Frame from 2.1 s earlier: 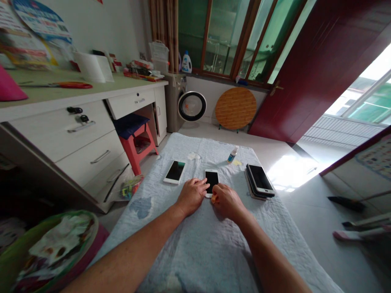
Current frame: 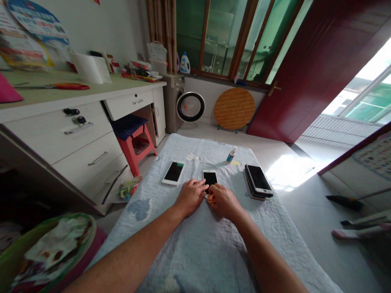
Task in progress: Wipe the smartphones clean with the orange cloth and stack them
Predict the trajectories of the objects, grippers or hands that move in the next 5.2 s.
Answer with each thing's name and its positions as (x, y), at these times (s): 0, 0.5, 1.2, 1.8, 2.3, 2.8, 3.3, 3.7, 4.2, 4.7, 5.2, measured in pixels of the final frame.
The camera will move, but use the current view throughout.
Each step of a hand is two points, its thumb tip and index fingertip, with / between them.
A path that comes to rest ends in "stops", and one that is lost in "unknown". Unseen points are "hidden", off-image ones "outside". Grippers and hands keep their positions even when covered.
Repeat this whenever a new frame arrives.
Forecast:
orange cloth: (211, 198) (222, 198) (219, 195) (219, 196) (210, 175) (203, 171) (207, 187) (206, 170) (208, 188) (213, 180) (220, 188)
left hand: (206, 192)/(211, 186) (206, 194)/(210, 186) (203, 193)/(205, 186) (203, 199)/(205, 185) (207, 199)/(210, 193) (208, 199)/(209, 194) (210, 196)/(207, 195) (207, 198)/(207, 195) (209, 196)/(206, 197) (207, 197)/(209, 193) (209, 197)/(205, 185)
right hand: (211, 198)/(210, 197) (223, 199)/(222, 196) (219, 198)/(219, 196) (218, 198)/(218, 196) (212, 174)/(208, 174) (204, 170)/(202, 173) (206, 185)/(202, 187) (208, 169)/(205, 170) (204, 182)/(204, 184) (212, 179)/(207, 180) (219, 183)/(216, 183)

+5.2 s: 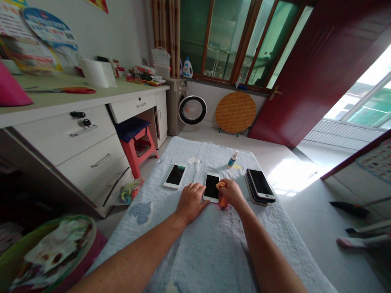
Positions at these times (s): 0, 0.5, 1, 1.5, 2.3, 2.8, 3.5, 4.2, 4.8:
white and rose-gold smartphone: (212, 187) (210, 186) (209, 184) (205, 182) (206, 184) (208, 189) (207, 192) stops
orange cloth: (222, 192) (221, 190) (222, 188) (215, 192) (214, 194) (216, 191) (209, 194) (214, 186) (210, 186)
left hand: (210, 201)/(207, 189) (212, 203)/(208, 189) (213, 201)/(209, 191) (206, 197)/(206, 186) (204, 193)/(204, 180) (205, 201)/(204, 183) (211, 209)/(205, 188) stops
right hand: (221, 187)/(218, 187) (221, 185)/(217, 184) (220, 182)/(217, 179) (211, 186)/(208, 180) (211, 190)/(208, 186) (214, 186)/(211, 185) (210, 196)/(206, 197) (213, 186)/(211, 187) (210, 184)/(207, 186)

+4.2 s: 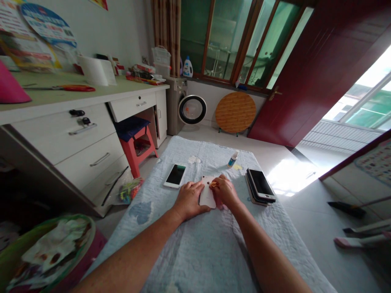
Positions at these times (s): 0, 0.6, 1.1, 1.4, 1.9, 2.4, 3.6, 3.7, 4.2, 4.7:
orange cloth: (214, 186) (210, 185) (207, 178) (208, 187) (209, 179) (207, 179) (212, 197) (212, 194) (210, 178) (208, 177)
right hand: (214, 186)/(211, 187) (210, 184)/(207, 186) (207, 176)/(205, 179) (208, 185)/(206, 188) (209, 178)/(207, 180) (208, 178)/(207, 180) (213, 197)/(209, 200) (214, 194)/(210, 196) (211, 176)/(209, 178) (209, 174)/(207, 176)

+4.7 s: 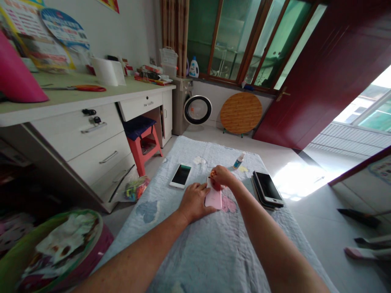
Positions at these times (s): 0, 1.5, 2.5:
orange cloth: (213, 178) (223, 186) (222, 195)
right hand: (214, 175)/(213, 177) (223, 185)/(222, 187) (222, 194)/(221, 194)

